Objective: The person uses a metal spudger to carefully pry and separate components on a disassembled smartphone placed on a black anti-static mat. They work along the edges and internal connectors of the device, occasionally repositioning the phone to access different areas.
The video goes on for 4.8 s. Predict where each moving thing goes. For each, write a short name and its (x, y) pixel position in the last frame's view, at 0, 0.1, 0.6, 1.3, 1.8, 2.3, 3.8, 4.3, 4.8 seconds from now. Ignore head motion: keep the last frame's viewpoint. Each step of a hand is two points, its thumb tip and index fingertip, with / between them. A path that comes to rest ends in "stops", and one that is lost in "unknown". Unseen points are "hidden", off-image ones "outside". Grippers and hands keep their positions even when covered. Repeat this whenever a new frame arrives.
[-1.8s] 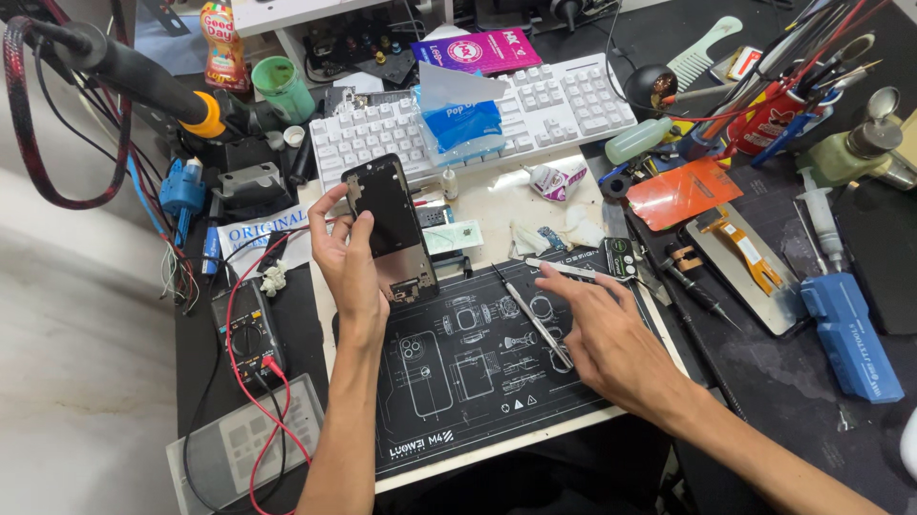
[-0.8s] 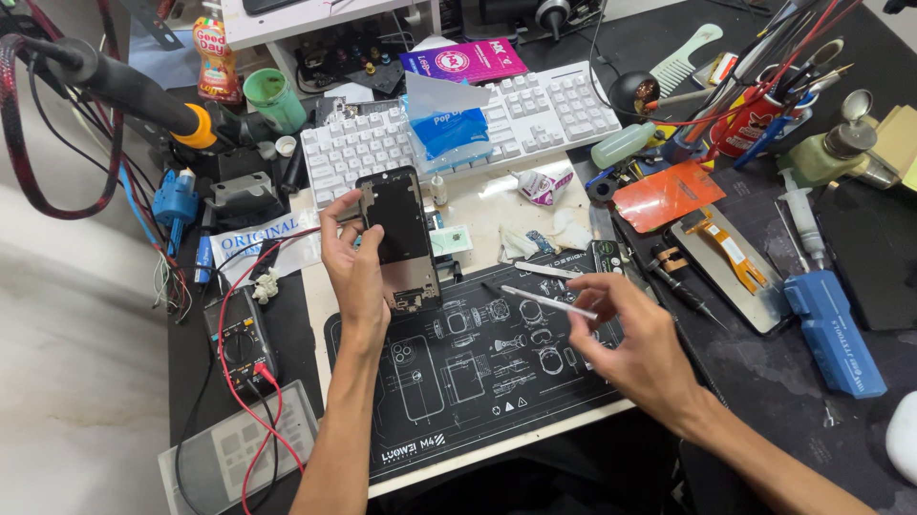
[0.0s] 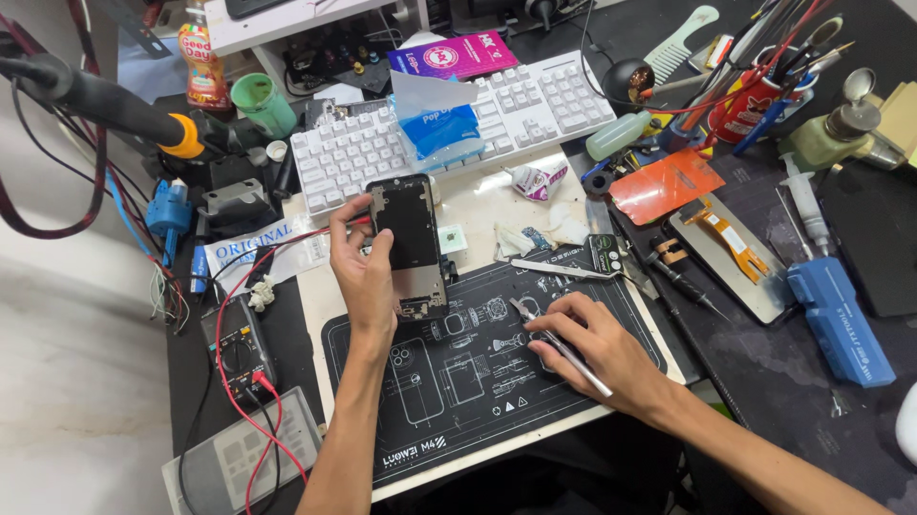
smartphone screen assembly: (408, 246) (409, 245) (482, 286) (469, 349) (472, 337) (477, 335) (475, 342) stops
silver metal spudger with blade tip: (565, 349) (565, 349) (566, 356) (568, 343) (592, 346) (579, 353) (594, 359) (599, 340) (583, 353)
left hand: (389, 232)/(369, 195) (388, 234)/(369, 197) (468, 260)/(483, 223) (479, 320)/(481, 282) (509, 366)/(488, 284) (510, 375)/(490, 279) (495, 379)/(490, 292) (491, 383)/(492, 296) (486, 383)/(479, 284)
right hand: (536, 352)/(533, 328) (537, 353)/(532, 326) (542, 350)/(536, 330) (556, 345)/(539, 316) (560, 349)/(563, 338) (556, 350)/(560, 341) (559, 354)/(551, 348) (569, 326)/(556, 328) (562, 347)/(566, 330)

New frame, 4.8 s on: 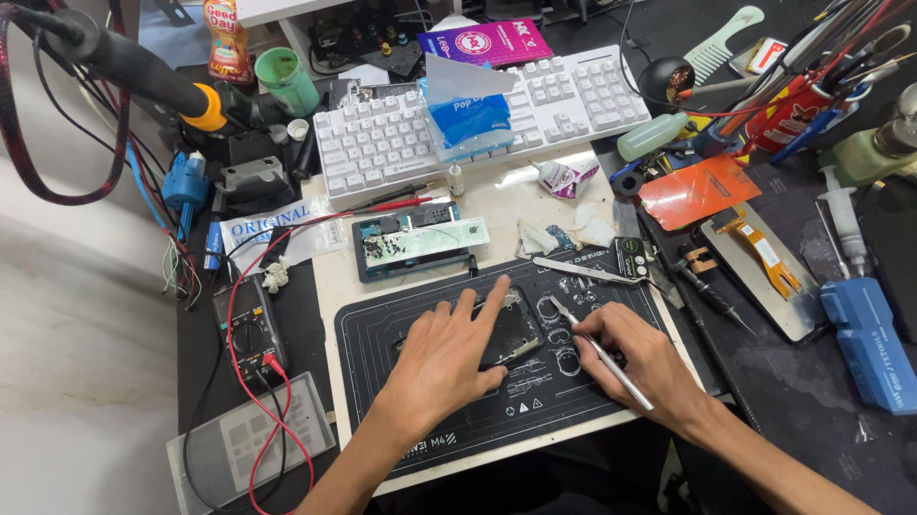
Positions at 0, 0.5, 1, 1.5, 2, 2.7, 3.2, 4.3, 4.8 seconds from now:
smartphone screen assembly: (489, 342) (494, 342) (500, 348) (501, 346) (503, 349) stops
silver metal spudger with blade tip: (602, 355) (604, 351) (603, 351) (606, 371) (598, 375) (619, 381) (619, 377) (589, 366) (587, 363)
left hand: (498, 379)/(496, 278) (513, 380)/(488, 288) (520, 389)/(497, 295) (522, 388)/(497, 294) (528, 392)/(497, 296) stops
right hand: (578, 347)/(582, 330) (579, 344)/(581, 322) (577, 343)/(582, 324) (576, 356)/(585, 342) (566, 362)/(574, 348) (591, 356)/(602, 338) (596, 357)/(613, 343) (562, 357)/(570, 338) (563, 356)/(569, 339)

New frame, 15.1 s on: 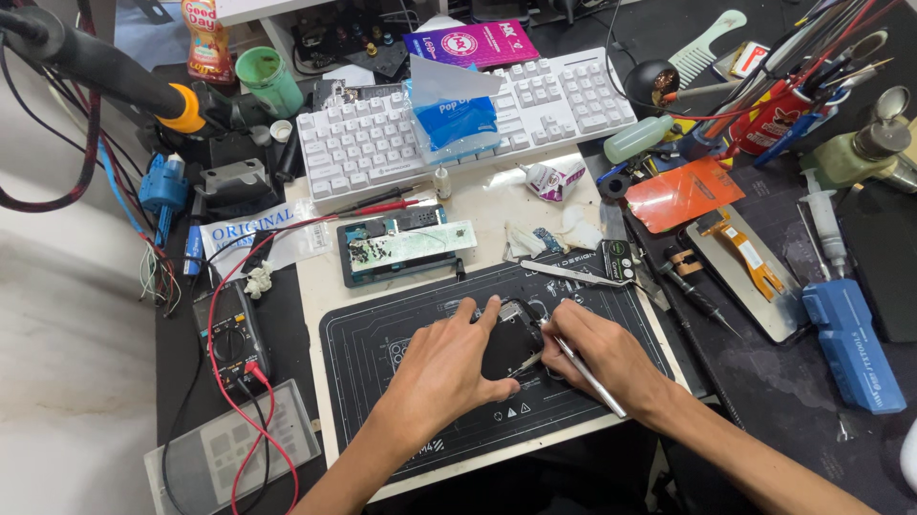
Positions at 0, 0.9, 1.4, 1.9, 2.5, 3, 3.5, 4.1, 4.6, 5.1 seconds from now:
smartphone screen assembly: (487, 353) (490, 353) (491, 353) (487, 356) (485, 355) (490, 353) (506, 356) stops
silver metal spudger with blade tip: (573, 359) (571, 369) (569, 364) (574, 361) (572, 355) (598, 348) (612, 334) (603, 350) (598, 358) (605, 350)
left hand: (512, 396)/(488, 299) (515, 393)/(484, 297) (516, 395)/(485, 297) (511, 396)/(487, 301) (507, 394)/(488, 298) (506, 392)/(499, 290) (520, 398)/(525, 296) (520, 405)/(528, 302) stops
right hand: (542, 347)/(556, 335) (540, 358)/(546, 342) (545, 351)/(550, 334) (547, 356)/(551, 335) (548, 356)/(552, 337) (558, 320)/(547, 292) (558, 313)/(554, 302) (567, 314)/(570, 307) (566, 318)/(575, 308) (574, 309)/(579, 302)

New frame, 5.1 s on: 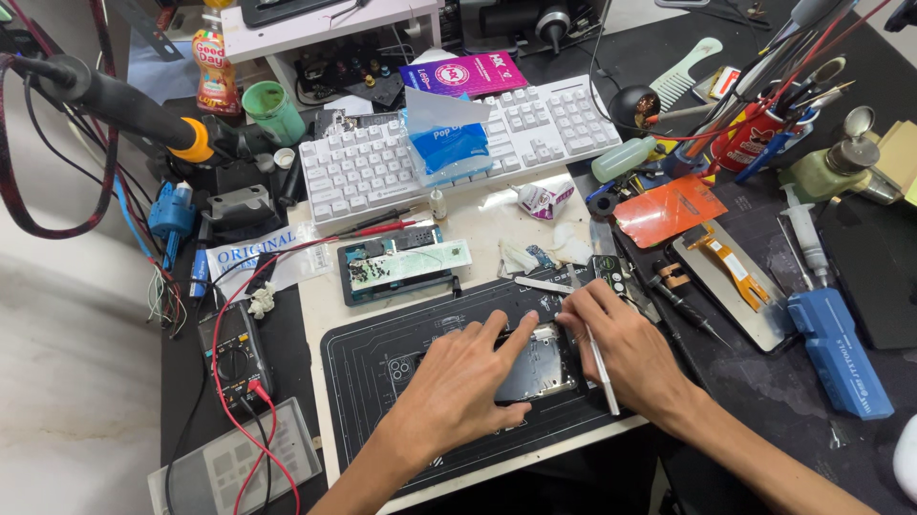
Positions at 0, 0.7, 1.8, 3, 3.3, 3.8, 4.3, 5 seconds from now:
smartphone screen assembly: (502, 369) (503, 367) (478, 347) (477, 362) (476, 349) stops
silver metal spudger with blade tip: (598, 358) (625, 327) (627, 345) (606, 391) (609, 385) (613, 391) (611, 400) (609, 404)
left hand: (522, 417)/(526, 310) (521, 419)/(529, 308) (493, 382)/(523, 350) (493, 398)/(519, 356) (479, 384)/(513, 349) (464, 358)/(514, 352) stops
right hand: (566, 318)/(572, 312) (580, 297)/(588, 292) (587, 315)/(562, 298) (569, 375)/(576, 358) (569, 376)/(575, 358) (572, 379)/(580, 366) (570, 387)/(582, 377) (570, 392)/(579, 377)

